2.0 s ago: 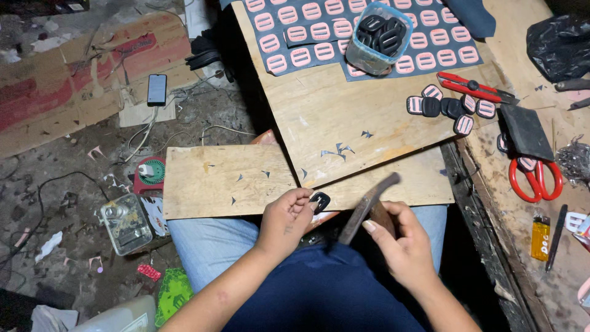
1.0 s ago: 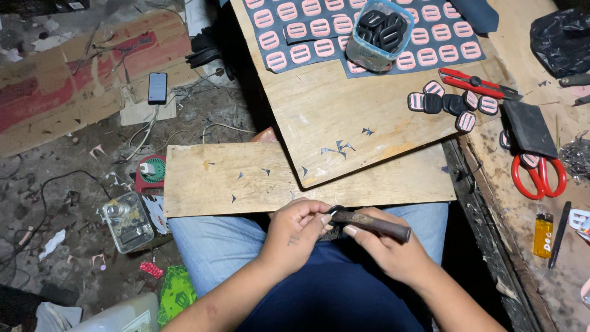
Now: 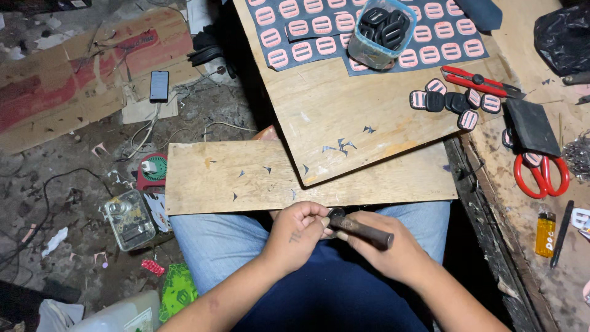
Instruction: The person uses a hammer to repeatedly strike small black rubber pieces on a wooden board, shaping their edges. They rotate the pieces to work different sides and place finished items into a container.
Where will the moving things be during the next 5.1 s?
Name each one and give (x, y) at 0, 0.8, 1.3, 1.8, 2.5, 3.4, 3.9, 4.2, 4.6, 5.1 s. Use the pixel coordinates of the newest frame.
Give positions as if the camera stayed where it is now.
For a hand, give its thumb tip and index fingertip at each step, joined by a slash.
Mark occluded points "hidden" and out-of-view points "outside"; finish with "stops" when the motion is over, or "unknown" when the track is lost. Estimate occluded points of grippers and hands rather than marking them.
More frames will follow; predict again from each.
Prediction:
hammer with wooden handle: (361, 231) (355, 239) (389, 227) (369, 210) (386, 195) (378, 191) (380, 192) (381, 189) (388, 187) (387, 187)
black and pink buckle piece: (336, 216) (334, 215) (328, 200) (326, 234) hidden hidden hidden hidden hidden hidden
black and pink buckle piece: (434, 101) (434, 101) (434, 101) (434, 101) (434, 101) (414, 116) (404, 124) (355, 171) (344, 204) (346, 212)
left hand: (325, 221)/(330, 216) (322, 219)/(329, 213) (318, 206)/(322, 198) (316, 214)/(317, 204) (322, 215)/(319, 206) (426, 108)/(431, 102) (399, 128)/(402, 118) (349, 174)/(351, 161) (341, 205)/(342, 197) (343, 217)/(346, 206)
right hand: (345, 241)/(343, 228) (336, 242)/(339, 232) (372, 233)/(378, 220) (359, 230)/(367, 207) (380, 212)/(388, 202) (372, 209)/(384, 191) (373, 209)/(385, 191) (377, 205)/(390, 189) (360, 213)/(359, 200) (352, 217)/(347, 211)

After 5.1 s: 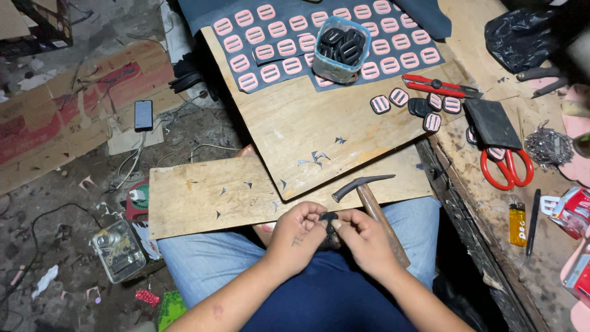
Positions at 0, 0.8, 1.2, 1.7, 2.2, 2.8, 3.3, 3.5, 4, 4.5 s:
hammer with wooden handle: (366, 195) (366, 195) (366, 195) (368, 193) (354, 244) (353, 257) (355, 247) (357, 245) (371, 251) (372, 253)
black and pink buckle piece: (329, 221) (325, 227) (330, 228) (305, 203) (322, 211) (325, 232) (325, 233) (328, 237) (338, 241) (339, 246)
left hand: (327, 227)/(329, 216) (326, 230)/(328, 220) (327, 233)/(329, 227) (297, 203)/(298, 199) (314, 218)/(312, 210) (315, 233)/(316, 232) (317, 233)/(317, 227) (313, 241)/(313, 232) (262, 230)/(273, 198) (249, 242)/(263, 216)
right hand: (337, 225)/(333, 221) (337, 226)/(332, 223) (338, 234)/(336, 226) (372, 224)/(382, 197) (339, 249)/(341, 233) (331, 262)/(339, 248) (337, 245)/(344, 235) (338, 241)/(346, 231) (348, 245)/(357, 240) (349, 252)/(358, 245)

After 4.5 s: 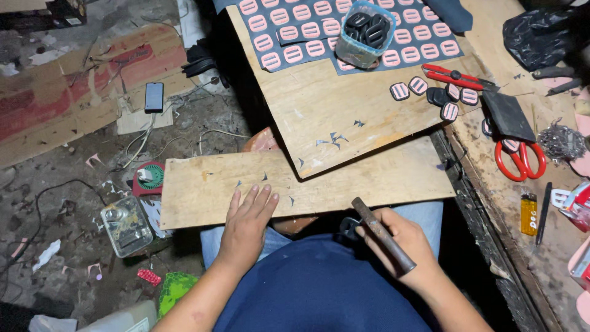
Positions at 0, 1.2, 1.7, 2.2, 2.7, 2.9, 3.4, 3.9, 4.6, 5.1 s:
hammer with wooden handle: (383, 235) (371, 223) (371, 216) (360, 226) (354, 226) (349, 227) (344, 214) (329, 202) (315, 209) (316, 218)
black and pink buckle piece: (350, 227) (334, 217) (325, 181) (330, 184) (326, 199) (290, 190) (290, 206) stops
left hand: (260, 220)/(275, 195) (331, 225)/(333, 212) (317, 181)/(321, 176) (323, 192)/(325, 188) (314, 197)/(318, 193) (282, 197)/(285, 190) (290, 220)/(286, 205) (288, 218)/(287, 215) (282, 220)/(281, 214) (282, 221)/(284, 216)
right hand: (359, 234)/(368, 227) (345, 225)/(349, 217) (342, 212)/(346, 204) (340, 222)/(341, 207) (328, 221)/(343, 217) (323, 229)/(340, 221) (342, 226)/(343, 212) (325, 215)/(318, 200) (318, 224)/(303, 206) (312, 233)/(303, 212)

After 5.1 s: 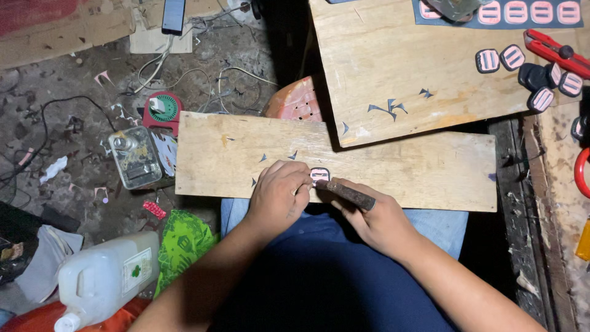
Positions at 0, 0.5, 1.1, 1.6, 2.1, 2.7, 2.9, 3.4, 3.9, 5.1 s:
hammer with wooden handle: (348, 194) (347, 197) (354, 185) (374, 179) (379, 214) (381, 215) (380, 214) (369, 225) (381, 207) (378, 213)
black and pink buckle piece: (319, 176) (321, 177) (321, 180) (324, 171) (334, 177) (344, 191) (335, 183) (341, 188) (328, 188) (335, 190)
left hand: (307, 188)/(309, 183) (307, 193)/(314, 182) (314, 194)/(316, 185) (317, 181)/(319, 165) (325, 179)/(328, 172) (330, 196)/(340, 189) (327, 187)/(333, 180) (330, 190)/(334, 187) (321, 191)/(329, 175) (326, 196)/(338, 185)
right hand: (338, 207)/(333, 183) (351, 206)/(335, 181) (338, 191)/(338, 167) (376, 200)/(380, 183) (355, 215)/(369, 204) (359, 221)/(363, 211) (357, 220)/(365, 206) (358, 228)/(356, 210) (361, 217)/(365, 202) (355, 220)/(359, 211)

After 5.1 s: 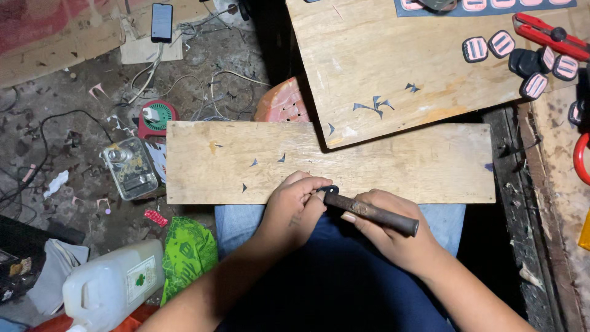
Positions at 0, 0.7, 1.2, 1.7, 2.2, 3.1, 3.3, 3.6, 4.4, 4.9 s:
hammer with wooden handle: (371, 213) (364, 227) (377, 179) (354, 194) (357, 188) (356, 184) (347, 175) (353, 175) (363, 217) (366, 209)
black and pink buckle piece: (327, 192) (324, 188) (323, 175) (323, 176) (324, 175) (324, 175) (321, 177) (321, 177) (329, 179) (333, 202)
left hand: (318, 198)/(330, 186) (315, 194)/(321, 177) (315, 195)/(320, 183) (317, 190)/(318, 177) (315, 192)/(317, 183) (325, 194)/(320, 183) (325, 193)/(319, 185) (325, 191)/(320, 181) (323, 180)/(323, 170) (322, 199)/(331, 195)
right hand: (347, 221)/(352, 212) (345, 230)/(352, 219) (373, 196)/(368, 170) (358, 207)/(345, 179) (348, 203)/(342, 177) (352, 197)/(346, 168) (344, 186)/(338, 159) (341, 189)/(337, 167) (360, 219)/(352, 192) (355, 228)/(350, 209)

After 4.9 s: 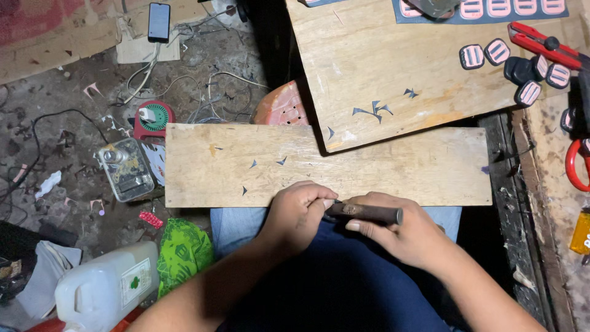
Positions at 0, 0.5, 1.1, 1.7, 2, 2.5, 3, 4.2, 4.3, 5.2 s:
hammer with wooden handle: (364, 212) (380, 194) (366, 192) (387, 189) (413, 175) (420, 174) (459, 214) (426, 233) (430, 228) (412, 232)
black and pink buckle piece: (332, 205) (331, 188) (329, 184) (335, 183) (342, 180) (375, 185) (363, 162) (365, 171) (369, 170) (364, 177)
left hand: (321, 202)/(330, 198) (317, 194)/(324, 190) (319, 199)/(321, 189) (328, 191)/(339, 167) (344, 189)/(348, 177) (358, 191)/(366, 177) (348, 167)/(347, 161) (347, 185)/(354, 175) (349, 185)/(357, 175) (347, 183)/(343, 154)
right hand: (353, 231)/(348, 212) (383, 205)/(386, 183) (350, 203)/(348, 187) (390, 205)/(394, 184) (401, 188)/(407, 179) (397, 188)/(410, 171) (421, 208)/(450, 167) (389, 220)/(410, 192) (395, 221)/(413, 191) (377, 222)/(394, 194)

